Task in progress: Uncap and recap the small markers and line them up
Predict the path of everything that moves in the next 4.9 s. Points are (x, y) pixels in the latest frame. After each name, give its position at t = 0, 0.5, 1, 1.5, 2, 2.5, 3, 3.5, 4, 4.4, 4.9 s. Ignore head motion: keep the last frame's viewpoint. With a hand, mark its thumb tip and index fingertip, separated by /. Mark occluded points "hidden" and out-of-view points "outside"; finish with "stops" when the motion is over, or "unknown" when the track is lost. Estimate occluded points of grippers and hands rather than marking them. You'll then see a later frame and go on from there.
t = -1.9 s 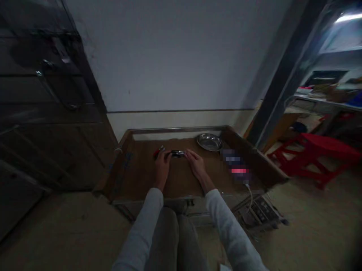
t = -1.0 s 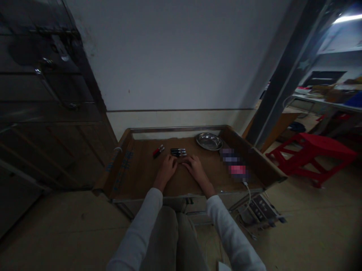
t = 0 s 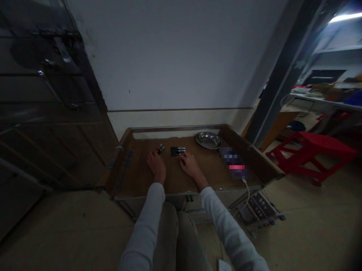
small red-capped marker: (158, 148) (158, 148) (158, 148) (158, 148) (158, 148) (158, 148) (158, 148) (157, 150) (181, 156) (181, 159) (180, 154)
small black-capped marker: (160, 151) (176, 153) (181, 155) stops
left hand: (158, 156)/(158, 153) (172, 154)/(174, 152) (179, 157)/(180, 151) (174, 157)/(174, 155) (172, 158)/(175, 157) (176, 160)/(177, 160) (171, 158)/(173, 156) (159, 155)/(157, 151) (177, 157)/(180, 155) (179, 158)/(180, 153) (172, 155)/(172, 152)
right hand: (181, 161)/(176, 158) (188, 150)/(183, 150) (184, 155)/(180, 157) (190, 152)/(189, 150) (180, 162)/(176, 158) (184, 159)/(181, 158) (185, 159)/(181, 159) (184, 160)/(179, 158) (189, 154)/(184, 152) (183, 159)/(179, 160) (189, 155)/(188, 152)

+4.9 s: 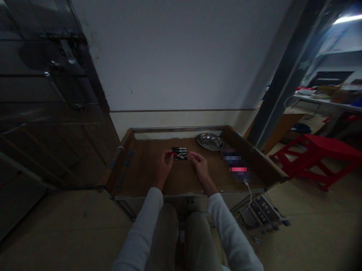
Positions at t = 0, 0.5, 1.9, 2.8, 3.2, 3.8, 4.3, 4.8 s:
left hand: (172, 156)/(172, 153) (175, 162)/(176, 161) (163, 157)/(164, 154) (167, 157)/(169, 156) (177, 163)/(178, 163) (178, 159)/(181, 158) (180, 161)/(182, 155) (179, 160)/(180, 158)
right hand: (189, 156)/(189, 153) (182, 162)/(180, 160) (193, 158)/(190, 152) (192, 158)/(191, 156) (186, 162)/(185, 160) (184, 159)/(183, 158) (189, 156)/(187, 154) (189, 156)/(187, 157)

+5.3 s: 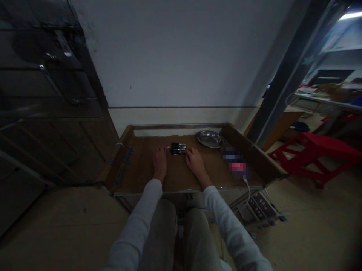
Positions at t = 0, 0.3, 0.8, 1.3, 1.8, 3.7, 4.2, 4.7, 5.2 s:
small black-capped marker: (179, 153) (179, 153) (178, 152) (179, 152) (180, 154) (159, 151) stops
small black-capped marker: (179, 150) (179, 150) (179, 150) (179, 150) (179, 150) (178, 148) (181, 153) (176, 152) (162, 153)
left hand: (165, 150)/(165, 150) (168, 151)/(169, 148) (175, 155)/(176, 154) (177, 156)/(180, 154) (179, 157)/(179, 155) (175, 152)/(178, 151) (181, 157)/(181, 155) (176, 153)/(176, 151) (162, 155)/(163, 153)
right hand: (187, 156)/(183, 152) (186, 155)/(184, 153) (184, 155)/(183, 154) (181, 157)/(179, 156) (189, 154)/(188, 154) (180, 153)/(178, 152) (188, 151)/(187, 150) (184, 154)/(180, 147) (186, 154)/(184, 148)

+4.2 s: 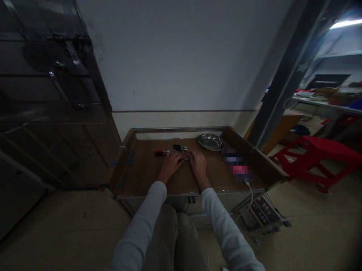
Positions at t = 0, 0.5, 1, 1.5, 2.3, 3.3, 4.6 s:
small black-capped marker: (182, 156) (178, 155) (164, 156) stops
small black-capped marker: (180, 149) (180, 149) (180, 149) (180, 149) (181, 150) (180, 155) (162, 158)
left hand: (183, 160)/(182, 158) (177, 156)/(178, 154) (164, 158)/(165, 156) (171, 155)/(172, 152) (178, 152)/(179, 152) (179, 157)/(178, 155) (175, 155)/(176, 153)
right hand: (190, 154)/(189, 153) (185, 157)/(181, 150) (188, 157)/(185, 151) (183, 153)/(182, 150) (185, 153)/(183, 153) (190, 155)/(190, 154) (186, 152)/(183, 148)

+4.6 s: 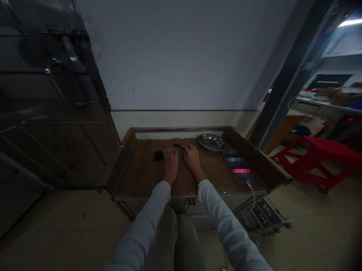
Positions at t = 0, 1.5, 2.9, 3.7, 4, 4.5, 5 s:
small black-capped marker: (180, 147) (186, 152) (161, 162) (161, 162) (161, 162) (178, 149) (173, 144)
left hand: (175, 156)/(176, 153) (186, 154)/(188, 152) (178, 165)/(181, 165) (176, 165)/(180, 165) (158, 165)/(156, 162) (179, 152)/(177, 143) (168, 142)/(167, 138)
right hand: (186, 152)/(184, 149) (194, 154)/(191, 154) (187, 165)/(187, 157) (188, 164)/(188, 157) (188, 164)/(188, 158) (183, 151)/(180, 150) (186, 151)/(184, 148)

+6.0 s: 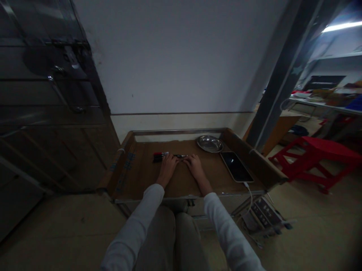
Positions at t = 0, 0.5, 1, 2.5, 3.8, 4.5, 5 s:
small black-capped marker: (159, 159) (159, 159) (159, 159) (159, 159) (159, 159) (172, 159) (181, 161)
small black-capped marker: (158, 161) (158, 161) (164, 160) (181, 159) stops
left hand: (178, 162)/(178, 161) (172, 158)/(172, 157) (167, 162)/(166, 162) (177, 162)/(178, 161) (173, 158)/(174, 158) (175, 158)/(175, 156) (181, 160)/(181, 153)
right hand: (185, 160)/(184, 160) (187, 159)/(184, 158) (187, 157)/(183, 156) (187, 155)/(186, 153) (188, 161)/(185, 159) (187, 157)/(184, 156) (185, 159)/(182, 158)

